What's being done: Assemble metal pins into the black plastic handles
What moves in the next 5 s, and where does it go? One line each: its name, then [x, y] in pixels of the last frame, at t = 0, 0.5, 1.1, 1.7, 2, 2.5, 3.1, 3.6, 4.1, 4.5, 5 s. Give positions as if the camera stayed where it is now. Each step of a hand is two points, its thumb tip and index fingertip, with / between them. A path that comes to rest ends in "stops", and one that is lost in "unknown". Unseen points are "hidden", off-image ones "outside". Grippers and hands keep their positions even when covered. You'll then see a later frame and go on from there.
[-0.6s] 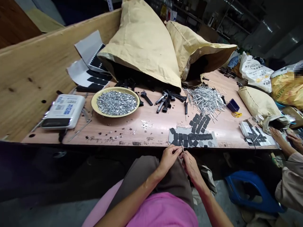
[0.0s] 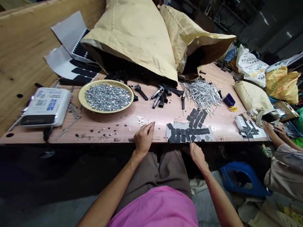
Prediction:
black handle with metal pin: [192, 144] [188, 148] [182, 156] [198, 171] [196, 166] hidden hidden hidden hidden hidden hidden
black handle with metal pin: hidden hidden hidden hidden hidden hidden hidden [145, 133] [152, 127] [159, 128] [160, 130]
left hand: [153, 125]/[155, 123] [151, 124]/[154, 123] [152, 125]/[154, 123] [152, 125]/[155, 123] [150, 126]/[153, 124] [152, 126]/[154, 124] [176, 136]/[181, 130] [147, 132]/[152, 132] [150, 127]/[157, 126] [158, 129]/[163, 127] [160, 131]/[163, 127]
right hand: [188, 149]/[184, 151] [183, 144]/[182, 151] [180, 147]/[180, 152] [191, 159]/[191, 165] [193, 158]/[191, 161] [202, 133]/[199, 134] [182, 132]/[186, 137] [153, 118]/[148, 119] [154, 122]/[156, 119] [160, 124]/[165, 121] [163, 132]/[157, 130]

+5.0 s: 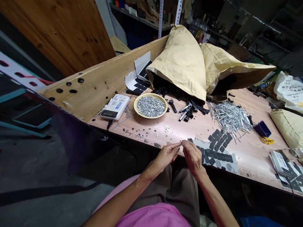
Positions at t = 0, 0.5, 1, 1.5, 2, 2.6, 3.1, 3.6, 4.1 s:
black handle with metal pin: [181, 144] [184, 146] [187, 150] [189, 149] [189, 152] [189, 151] [190, 149] [193, 157] [195, 161]
left hand: [182, 145]/[184, 142] [184, 149]/[187, 146] [187, 153]/[190, 151] [185, 152]/[190, 150] [190, 154]/[192, 155] [190, 153]/[192, 154] [189, 153]/[191, 152] [192, 161]/[194, 162] [197, 161]/[196, 165]
right hand: [184, 147]/[179, 144] [186, 145]/[182, 145] [189, 150]/[187, 150] [191, 150]/[188, 149] [193, 151]/[189, 151] [193, 151]/[188, 150] [192, 150]/[187, 149] [194, 158]/[193, 160] [196, 157]/[195, 160]

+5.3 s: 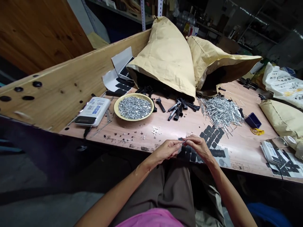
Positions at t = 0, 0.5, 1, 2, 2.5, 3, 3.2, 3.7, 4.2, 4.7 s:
black handle with metal pin: [183, 141] [186, 143] [187, 151] [185, 145] [185, 140] [192, 157] [189, 165] [197, 168] [198, 169] [195, 174]
left hand: [185, 144]/[187, 144] [187, 146]/[189, 148] [185, 154]/[189, 156] [183, 148]/[187, 148] [187, 143]/[188, 145] [195, 155]/[196, 155] [191, 158]/[193, 159] [187, 174]/[190, 174] [179, 162]/[182, 161] [176, 158]/[179, 157]
right hand: [186, 141]/[182, 141] [188, 143]/[182, 143] [190, 152]/[186, 151] [186, 145]/[183, 145] [191, 146]/[190, 149] [192, 163]/[186, 158] [188, 166]/[182, 165] [198, 169]/[196, 171] [195, 167]/[191, 170] [187, 166]/[186, 172]

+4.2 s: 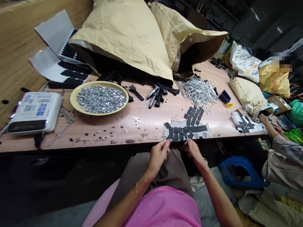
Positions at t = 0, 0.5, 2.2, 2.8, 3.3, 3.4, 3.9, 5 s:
bunch of black plastic handles: [156, 95] [156, 95] [156, 95] [156, 91] [151, 91] [152, 91] [156, 96] [161, 96]
left hand: [170, 142]/[173, 140] [166, 139]/[169, 138] [155, 103]/[154, 100] [152, 96]/[156, 93] [156, 94]/[156, 95] [158, 94]/[158, 94] [160, 98]/[160, 100] [167, 95]/[167, 97]
right hand: [185, 143]/[182, 147] [178, 144]/[178, 149] [196, 148]/[193, 147] [160, 101]/[162, 101] [166, 94]/[168, 94] [166, 97]/[166, 94] [166, 87]/[168, 86] [168, 102]/[165, 97]

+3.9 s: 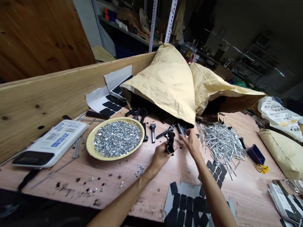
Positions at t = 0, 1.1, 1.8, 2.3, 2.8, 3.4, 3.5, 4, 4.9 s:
bunch of black plastic handles: [170, 143] [175, 148] [186, 155] [190, 158] [192, 161] [193, 162] [194, 163] [196, 166] [197, 168]
thin metal pin: hidden hidden hidden [211, 161] [205, 160] hidden hidden hidden hidden
thin metal pin: hidden hidden hidden hidden hidden hidden [218, 164] [209, 157] hidden
left hand: [174, 146]/[173, 148] [182, 148]/[181, 148] [195, 164]/[191, 158] [197, 167]/[195, 163] [198, 171]/[196, 165] [199, 172]/[196, 167] [199, 172]/[196, 167] [198, 172]/[197, 166] [197, 169]/[198, 166]
right hand: [183, 133]/[186, 132] [181, 156]/[179, 148] [221, 165]/[215, 165] [218, 158]/[221, 151] [212, 158]/[212, 155] [219, 165]/[215, 167] [219, 163]/[217, 162] [215, 154]/[218, 149] [213, 155]/[212, 157]

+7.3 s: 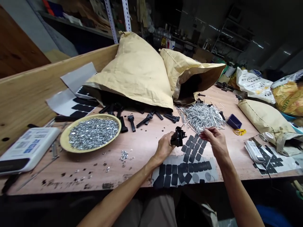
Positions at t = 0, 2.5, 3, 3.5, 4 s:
bunch of black plastic handles: [178, 137] hidden [181, 139] [181, 132] [169, 129]
right hand: [203, 130]/[202, 131] [195, 139]/[188, 145] [184, 145]/[178, 142] [180, 131]/[182, 127] [168, 127]/[167, 122]

